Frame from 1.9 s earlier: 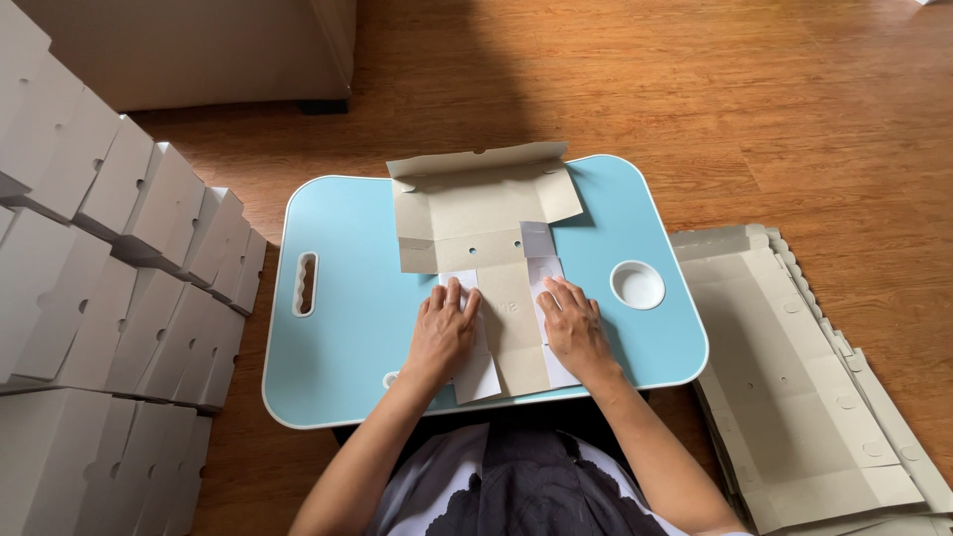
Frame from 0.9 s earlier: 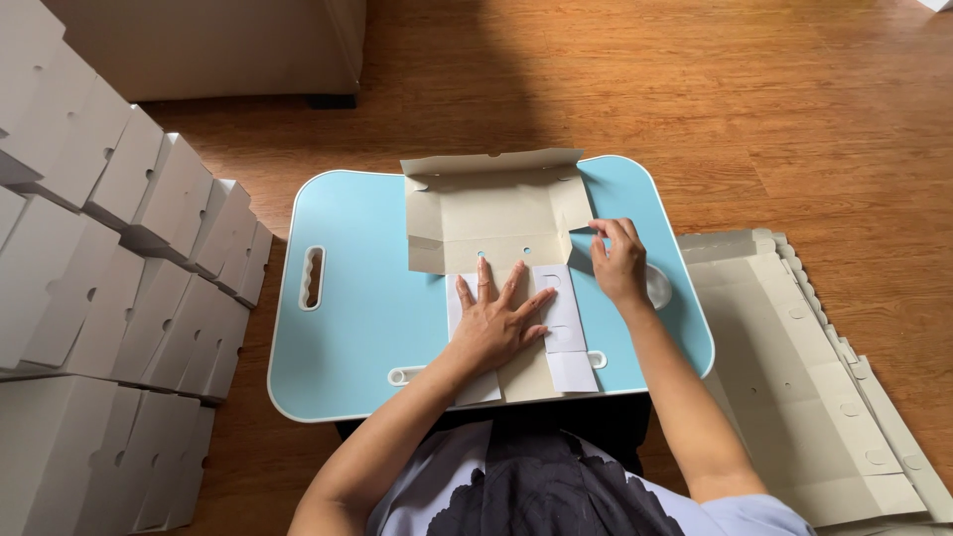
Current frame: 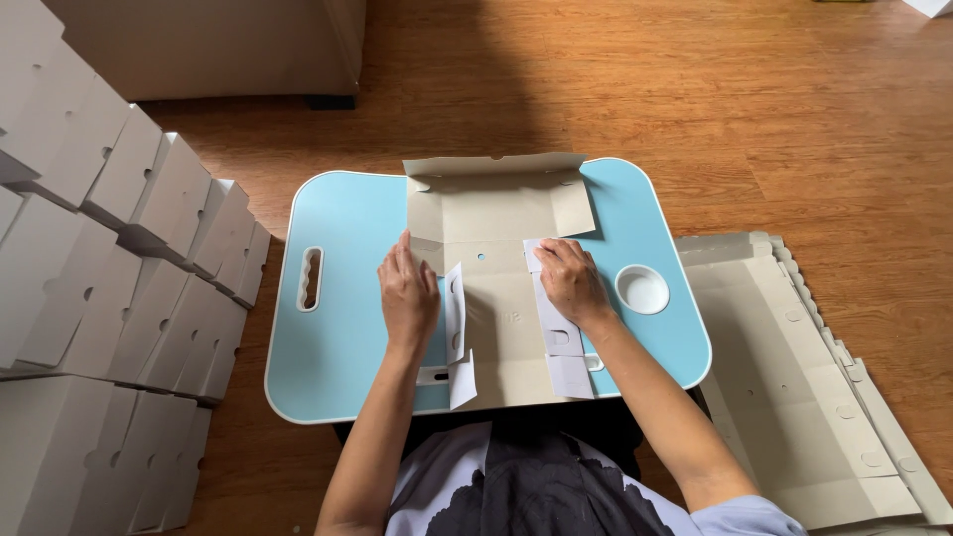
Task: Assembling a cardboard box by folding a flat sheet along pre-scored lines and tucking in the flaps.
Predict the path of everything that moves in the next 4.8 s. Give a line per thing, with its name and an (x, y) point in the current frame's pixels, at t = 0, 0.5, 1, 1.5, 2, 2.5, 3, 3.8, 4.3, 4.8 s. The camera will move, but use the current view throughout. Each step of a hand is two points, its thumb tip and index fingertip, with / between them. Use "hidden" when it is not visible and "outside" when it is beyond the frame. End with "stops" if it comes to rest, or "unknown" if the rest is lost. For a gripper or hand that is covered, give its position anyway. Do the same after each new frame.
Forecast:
white and tan cardboard box blank: (505, 268) (505, 269) (506, 269) (506, 269) (505, 276) (501, 282) (502, 289) stops
left hand: (419, 266)/(405, 229) (455, 269)/(461, 252) (457, 256)/(465, 248) (449, 253)/(458, 241) (446, 245)/(453, 240) (431, 220)/(433, 190) (439, 227)/(439, 200) (450, 208)/(430, 165) (466, 234)/(465, 216) (462, 231)/(463, 208)
right hand: (545, 264)/(535, 253) (544, 264)/(535, 253) (550, 242)/(543, 244) (553, 228)/(548, 223) (551, 227)/(547, 217) (538, 227)/(521, 206) (516, 209)/(516, 190) (507, 219)/(504, 199) (538, 211)/(536, 197) (578, 203)/(581, 183)

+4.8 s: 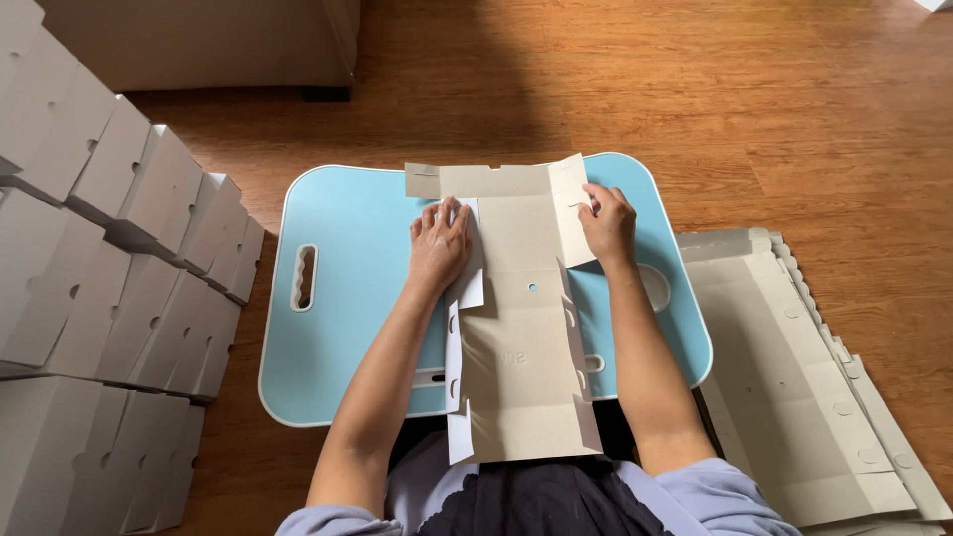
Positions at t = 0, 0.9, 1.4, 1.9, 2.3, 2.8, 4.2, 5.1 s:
white and tan cardboard box blank: (511, 295) (509, 294) (510, 292) (511, 292) (511, 291) (510, 289) (514, 286) (510, 269)
left hand: (465, 235)/(465, 211) (460, 231)/(452, 197) (455, 229)/(422, 177) (450, 233)/(461, 180) (474, 221)/(467, 192) (477, 210)/(465, 182) (517, 406)/(501, 345) (525, 378)/(504, 325)
right hand: (583, 206)/(587, 185) (531, 228)/(525, 219) (533, 224)/(586, 168) (523, 223)/(531, 177) (524, 217)/(524, 190) (517, 210)/(525, 184) (520, 206)/(529, 179) (540, 363)/(546, 318)

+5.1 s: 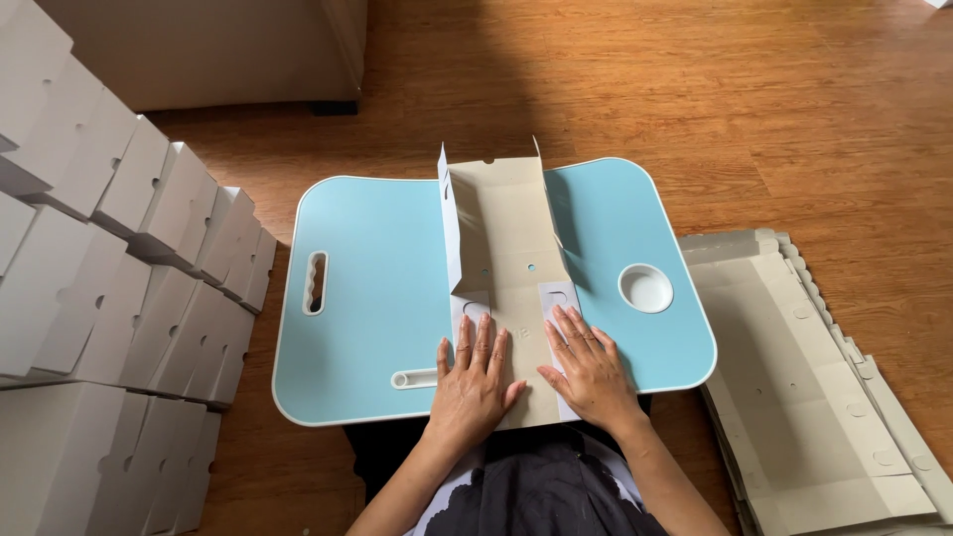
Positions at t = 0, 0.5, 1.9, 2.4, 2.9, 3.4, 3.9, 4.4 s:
left hand: (525, 383)/(504, 331) (524, 383)/(502, 331) (515, 354)/(497, 308) (481, 408)/(462, 374) (470, 386)/(468, 377) (461, 374)/(469, 372) (449, 357)/(447, 361) (442, 355)/(449, 333)
right hand: (540, 369)/(546, 323) (541, 369)/(546, 324) (565, 405)/(569, 367) (571, 393)/(569, 371) (571, 387)/(575, 363) (572, 366)/(565, 347) (588, 346)/(586, 344) (572, 350)/(577, 359)

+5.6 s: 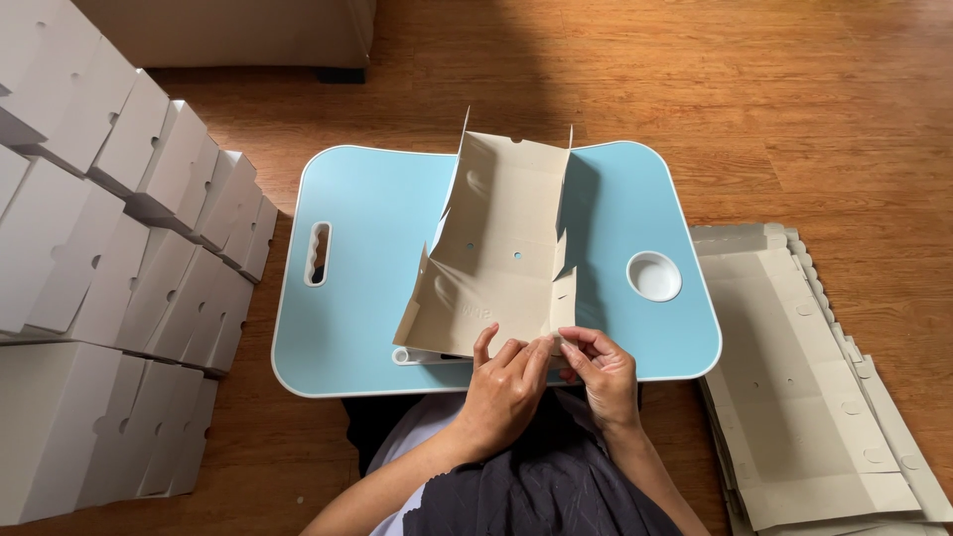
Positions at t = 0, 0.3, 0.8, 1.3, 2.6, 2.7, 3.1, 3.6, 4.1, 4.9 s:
white and tan cardboard box blank: (494, 253) (494, 253) (497, 250) (500, 252) (528, 257) (530, 257) (540, 257) (534, 241) (530, 239) (515, 251)
left hand: (533, 357)/(550, 337) (532, 363)/(551, 341) (533, 363)/(555, 345) (542, 365)/(565, 355) (495, 341)/(492, 329) (488, 347)/(500, 330) (510, 361)/(514, 353) (516, 335)/(508, 312) (510, 332)/(501, 310) (490, 327)/(471, 300)
right hand: (565, 346)/(562, 332) (562, 347)/(558, 332) (566, 344)/(574, 324) (565, 350)/(558, 328) (508, 377)/(513, 344) (517, 374)/(514, 344) (536, 366)/(522, 341) (555, 351)/(552, 311) (532, 352)/(530, 313) (484, 375)/(472, 335)

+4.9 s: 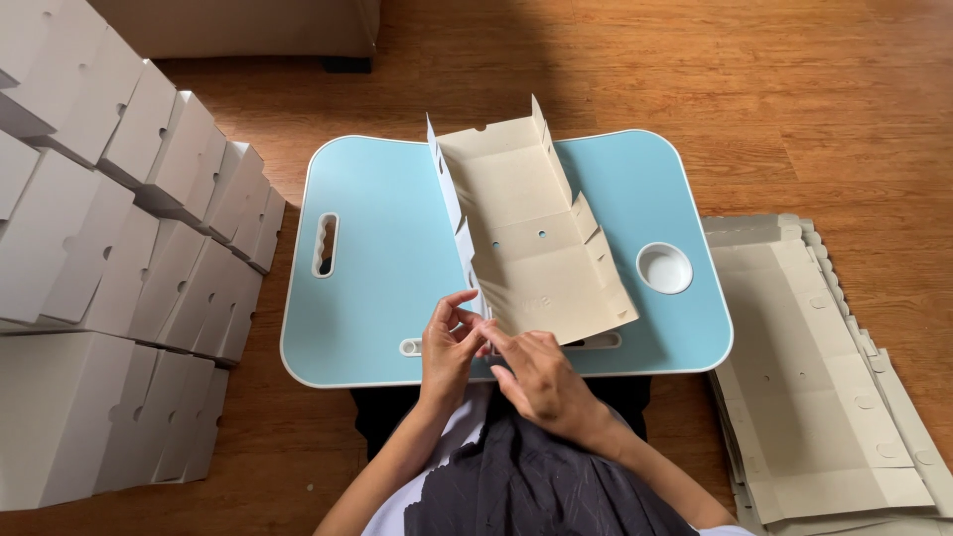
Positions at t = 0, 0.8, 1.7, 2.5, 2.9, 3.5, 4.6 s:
white and tan cardboard box blank: (521, 243) (500, 244) (500, 246) (495, 233) (494, 235) (483, 229) (485, 227)
left hand: (495, 319)/(476, 292) (425, 322)/(419, 292) (430, 318)/(421, 297) (555, 197)/(536, 196) (531, 181)/(530, 191) (561, 211)/(542, 204) (534, 249)/(550, 225)
right hand: (489, 367)/(477, 327) (625, 344)/(619, 314) (637, 311)/(621, 296) (550, 236)/(565, 243) (566, 228)/(569, 240) (541, 239)/(551, 234) (562, 236)/(569, 221)

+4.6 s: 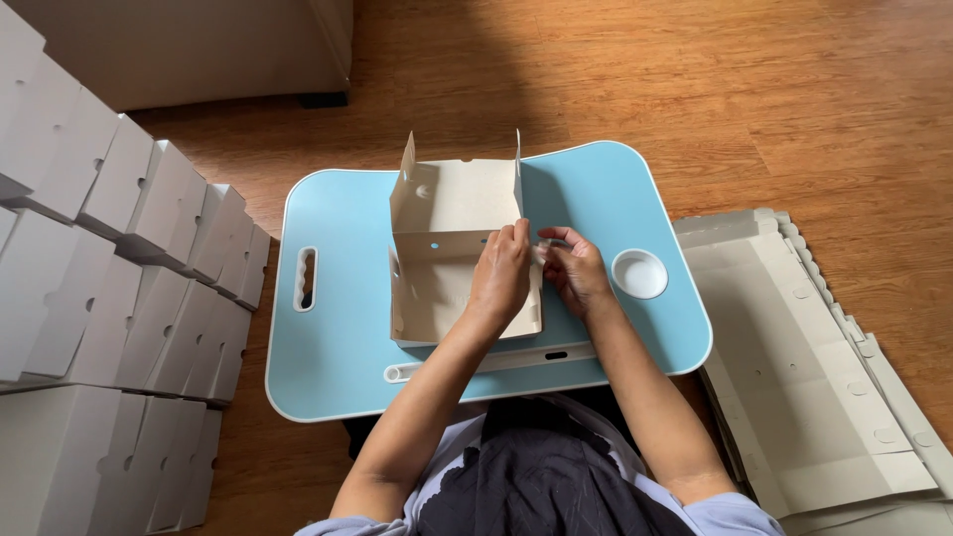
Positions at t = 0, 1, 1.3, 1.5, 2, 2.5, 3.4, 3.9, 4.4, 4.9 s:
white and tan cardboard box blank: (460, 246) (470, 245) (469, 246) (472, 245) (473, 248) (487, 254) (549, 274) (546, 282) stops
left hand: (510, 263)/(522, 239) (527, 268)/(541, 252) (528, 264)/(540, 248) (538, 270)/(551, 243) (454, 250)/(454, 214) (432, 299)/(413, 245) (492, 323)/(478, 277) (494, 330)/(479, 334) (478, 323)/(479, 325) (484, 320)/(475, 331)
right hand: (537, 248)/(543, 233) (537, 247)/(542, 239) (543, 239)/(546, 235) (542, 238)/(544, 240) (532, 250)/(536, 237) (552, 241)/(550, 228) (490, 302)/(479, 295) (498, 305)/(489, 302) (492, 322)/(489, 309) (494, 324)/(484, 308)

